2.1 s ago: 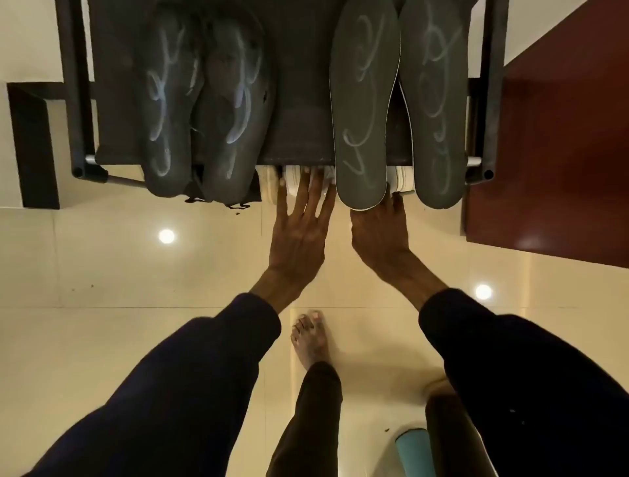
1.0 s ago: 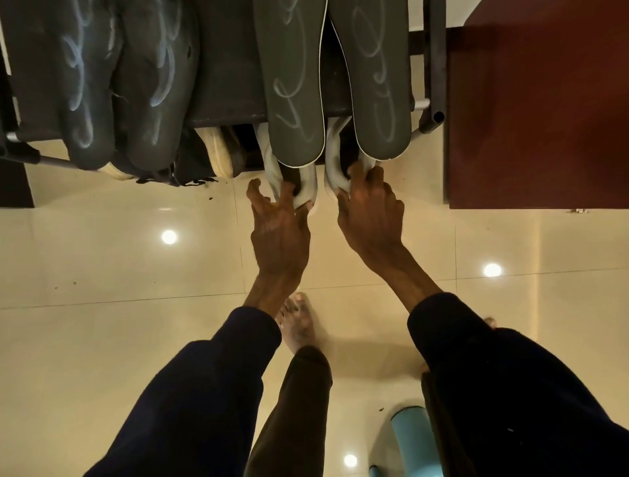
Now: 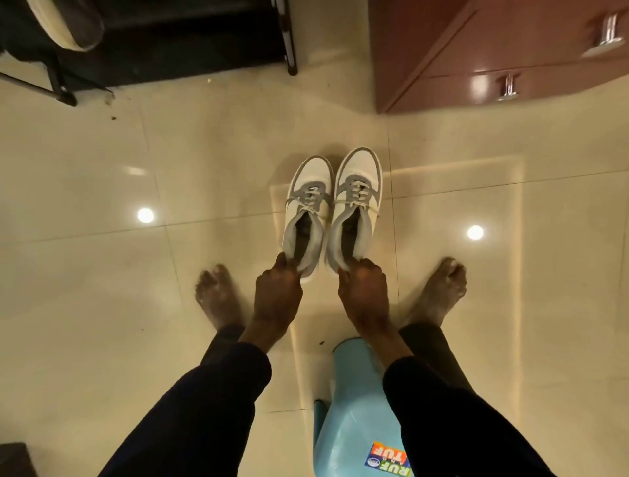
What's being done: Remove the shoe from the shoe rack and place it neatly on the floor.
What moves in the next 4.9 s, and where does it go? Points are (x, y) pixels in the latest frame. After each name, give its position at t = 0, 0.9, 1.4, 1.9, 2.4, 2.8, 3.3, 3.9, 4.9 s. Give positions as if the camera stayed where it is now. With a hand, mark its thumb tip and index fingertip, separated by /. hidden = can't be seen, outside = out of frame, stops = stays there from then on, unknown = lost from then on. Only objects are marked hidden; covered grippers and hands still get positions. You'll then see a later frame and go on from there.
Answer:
white and grey sneaker: (309, 211) (323, 240) stops
white and grey sneaker: (356, 207) (371, 238) stops
black sneaker: outside outside outside outside outside outside (152, 184) (221, 227) (229, 231)
black sneaker: (64, 22) (64, 22) (64, 22) (60, 23) (68, 24) (95, 37) (230, 181) (276, 221) (279, 228)
left hand: (288, 279)/(293, 271) (256, 261)/(252, 254) (42, 156)/(22, 135) outside outside (5, 78)/(5, 93) (167, 242)/(163, 253) (232, 276)/(231, 286) outside
right hand: (341, 269)/(343, 269) (319, 255)/(311, 261) (90, 128)/(91, 113) (48, 78)/(14, 38) (43, 51)/(42, 27) (74, 90)/(88, 87) (217, 248)/(222, 242) (286, 281)/(277, 274) outside

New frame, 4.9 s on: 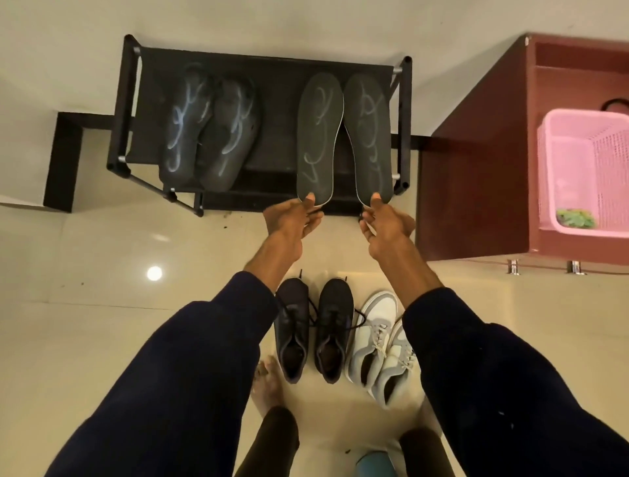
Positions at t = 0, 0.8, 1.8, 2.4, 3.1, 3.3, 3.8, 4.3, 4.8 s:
dark grey insole: (317, 140) (412, 338) (470, 366) (479, 363) stops
dark grey insole: (370, 140) (456, 347) (500, 384) (506, 379) stops
black insole with bluish scribbles: (185, 126) (185, 126) (185, 126) (185, 126) (185, 126) (185, 126) (182, 125) (286, 241) (438, 348)
black insole with bluish scribbles: (228, 135) (228, 135) (228, 135) (228, 135) (228, 135) (228, 135) (227, 134) (335, 232) (479, 351)
left hand: (315, 197)/(312, 203) (412, 404)/(412, 410) (464, 412)/(463, 416) (460, 394)/(452, 390) (241, 265)/(249, 265) (174, 213)/(185, 216) (167, 175)/(164, 172) (291, 306)/(286, 294) (441, 380)/(438, 369)
right hand: (367, 194)/(368, 203) (454, 409)/(455, 417) (492, 430)/(482, 426) (493, 408)/(486, 404) (318, 263)/(318, 261) (261, 209)/(263, 213) (214, 180)/(230, 182) (339, 293)/(341, 295) (477, 382)/(477, 387)

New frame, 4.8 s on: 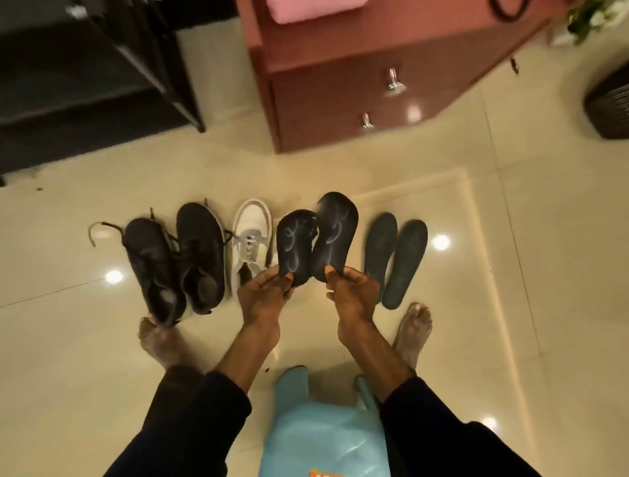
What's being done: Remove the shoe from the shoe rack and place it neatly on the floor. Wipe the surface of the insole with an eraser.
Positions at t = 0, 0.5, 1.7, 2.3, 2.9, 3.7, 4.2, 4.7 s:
black insole with bluish scribbles: (295, 246) (327, 246) stops
black insole with bluish scribbles: (334, 234) (352, 248) stops
small green eraser: outside outside outside outside outside (399, 275) (411, 305) (403, 292)
left hand: (291, 279)/(287, 269) (327, 283)/(326, 274) (431, 86)/(417, 87) (269, 130)/(272, 125) (259, 188)/(261, 180) (344, 297)/(342, 288) (388, 302)/(386, 297) (379, 299)/(375, 292)
right hand: (327, 268)/(329, 273) (347, 289)/(349, 292) (539, 92)/(527, 78) outside outside (417, 287)/(406, 273) (419, 316)/(421, 301) (412, 297)/(409, 295)

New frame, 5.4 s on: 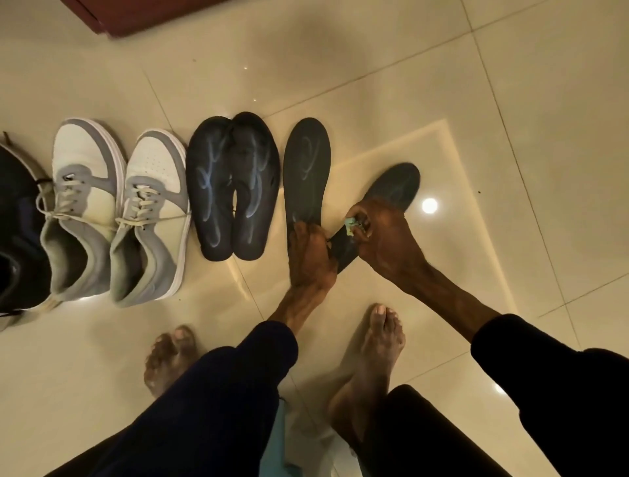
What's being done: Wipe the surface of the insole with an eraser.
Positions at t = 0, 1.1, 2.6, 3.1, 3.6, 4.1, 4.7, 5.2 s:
dark grey insole: (383, 202) (221, 82) (147, 150) (166, 135) (176, 163) (176, 175) (193, 196) (207, 195)
small green eraser: (352, 226) (218, 150) outside (106, 324) (70, 427) (129, 404) (82, 445) (158, 339)
left hand: (332, 245)/(321, 237) (176, 105)/(227, 111) outside/(139, 267) (60, 222)/(156, 230) (77, 251)/(162, 242) (78, 261)/(157, 248) (112, 277)/(172, 266) (130, 278)/(190, 274)
right hand: (352, 231)/(351, 218) (203, 163)/(197, 154) outside/(51, 467) (180, 294)/(146, 277) (153, 388)/(119, 382) (200, 342)/(172, 337) (169, 396)/(140, 395) (217, 307)/(186, 297)

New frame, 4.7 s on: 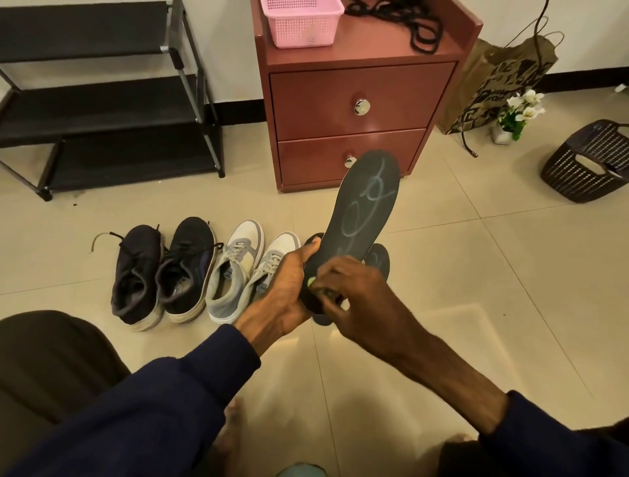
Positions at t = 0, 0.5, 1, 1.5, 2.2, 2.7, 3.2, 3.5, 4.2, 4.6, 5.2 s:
dark grey insole: (353, 228) (359, 228) (357, 233) (354, 234) (354, 238) (349, 234) (349, 241) (357, 249) (358, 242) (354, 242) (353, 243)
small green eraser: (313, 283) (348, 254) (357, 246) (318, 293) (314, 291) (342, 275) (352, 255) (371, 243) (345, 259) (343, 263) (315, 310)
left hand: (322, 244)/(341, 249) (328, 246)/(349, 252) (328, 244)/(349, 251) (325, 248)/(343, 254) (324, 250)/(343, 257) (319, 248)/(338, 253) (325, 252)/(345, 258) (332, 255)/(356, 258) (332, 254)/(354, 260) (331, 255)/(352, 260) (326, 256)/(347, 262)
right hand: (328, 300)/(320, 292) (358, 266)/(350, 255) (352, 274)/(346, 261) (332, 310)/(322, 302) (331, 307)/(322, 301) (351, 287)/(346, 277) (348, 285)/(345, 270) (379, 254)/(374, 240) (358, 267)/(351, 257) (353, 277)/(347, 266) (337, 316)/(327, 310)

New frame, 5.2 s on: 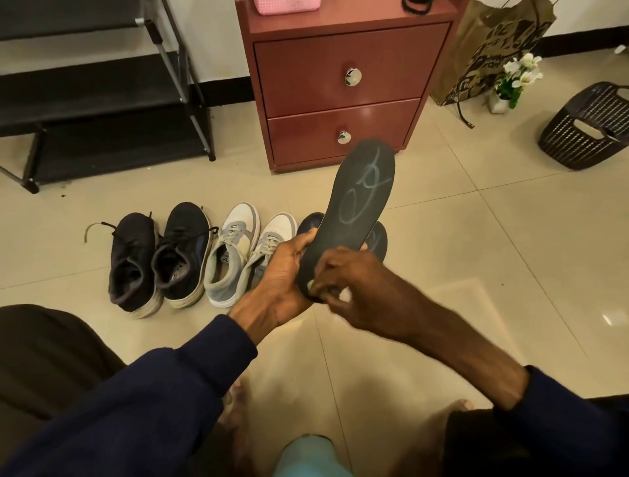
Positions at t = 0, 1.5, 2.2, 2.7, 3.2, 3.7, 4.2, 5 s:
dark grey insole: (348, 216) (342, 239) (340, 245) (341, 251) (339, 256) (337, 254) (339, 260) (343, 270)
small green eraser: (313, 286) (338, 260) (364, 229) (338, 263) (339, 275) (368, 242) (351, 260) (341, 270)
left hand: (321, 232)/(343, 237) (321, 228)/(355, 236) (317, 230)/(349, 235) (322, 235)/(351, 242) (322, 236)/(350, 246) (321, 232)/(350, 248) (328, 239)/(353, 250) (337, 244)/(364, 258)
right hand: (334, 291)/(324, 285) (347, 272)/(342, 258) (363, 245)/(360, 229) (337, 273)/(330, 263) (346, 274)/(339, 265) (367, 250)/(366, 240) (346, 278)/(339, 271) (349, 276)/(342, 267)

